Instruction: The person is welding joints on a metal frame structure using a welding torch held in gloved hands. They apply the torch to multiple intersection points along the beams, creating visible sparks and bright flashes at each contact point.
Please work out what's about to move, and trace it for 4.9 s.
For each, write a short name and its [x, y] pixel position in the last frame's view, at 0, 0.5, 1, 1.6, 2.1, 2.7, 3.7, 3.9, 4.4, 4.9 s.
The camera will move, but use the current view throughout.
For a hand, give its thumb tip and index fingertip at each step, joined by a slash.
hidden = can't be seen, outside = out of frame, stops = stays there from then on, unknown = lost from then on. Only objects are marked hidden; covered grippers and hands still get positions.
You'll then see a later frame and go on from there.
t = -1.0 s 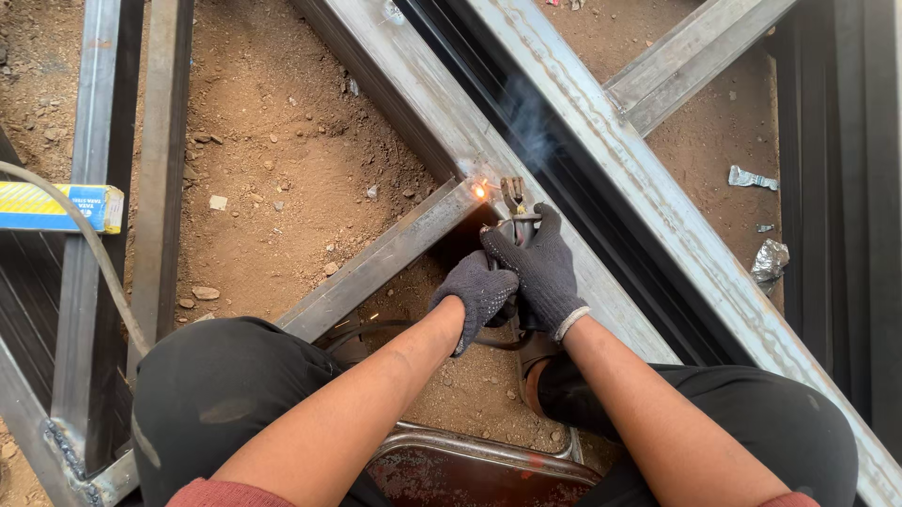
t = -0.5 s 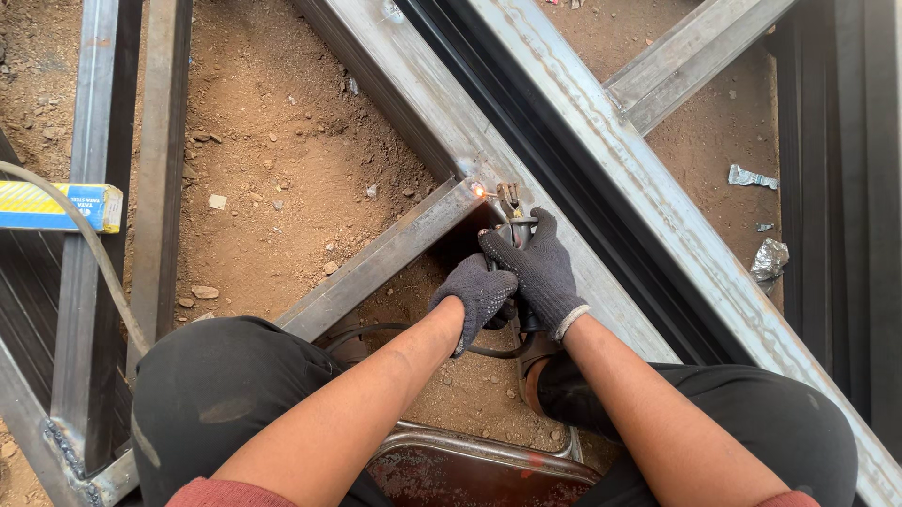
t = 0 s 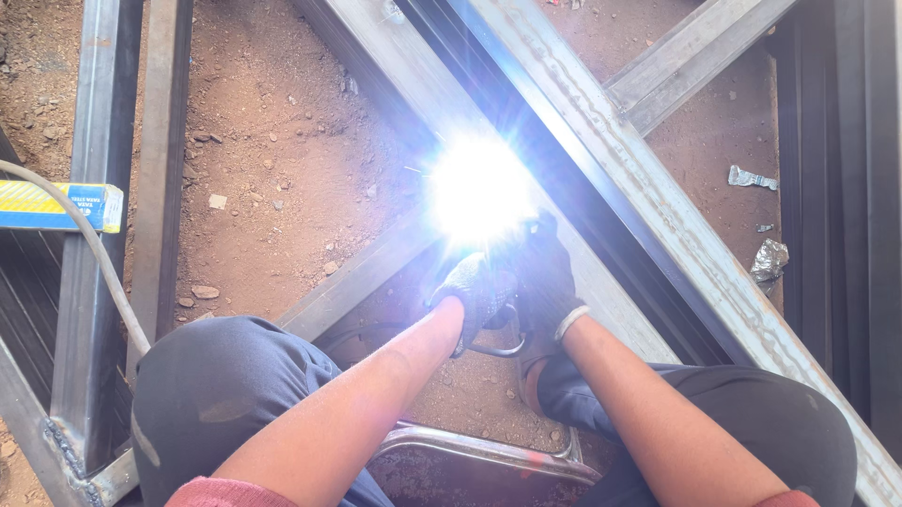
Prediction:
right hand: [484, 237]/[499, 213] [482, 239]/[538, 209] [483, 239]/[534, 212] [483, 235]/[542, 205] [482, 236]/[536, 206] [487, 233]/[544, 204] [485, 232]/[546, 200] [481, 236]/[539, 204] [482, 238]/[535, 209] [485, 231]/[544, 199]

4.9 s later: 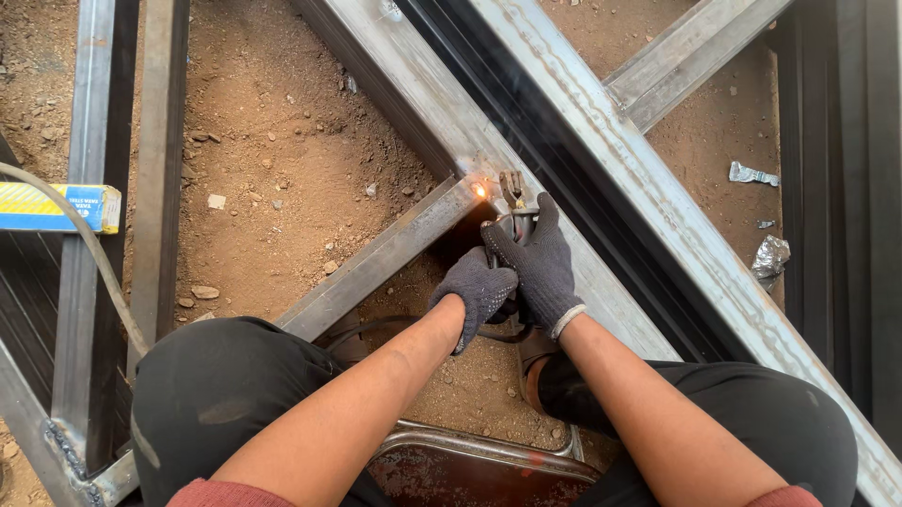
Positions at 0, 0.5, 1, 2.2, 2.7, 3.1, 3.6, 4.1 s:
left hand: [513, 279]/[503, 267] [514, 282]/[508, 276] [514, 281]/[511, 277] [510, 283]/[508, 284] [510, 282]/[508, 286] [511, 282]/[503, 271] stops
right hand: [484, 231]/[543, 198] [481, 237]/[537, 206] [480, 238]/[538, 207] [479, 239]/[542, 202] [491, 239]/[513, 235] [486, 237]/[540, 205] stops

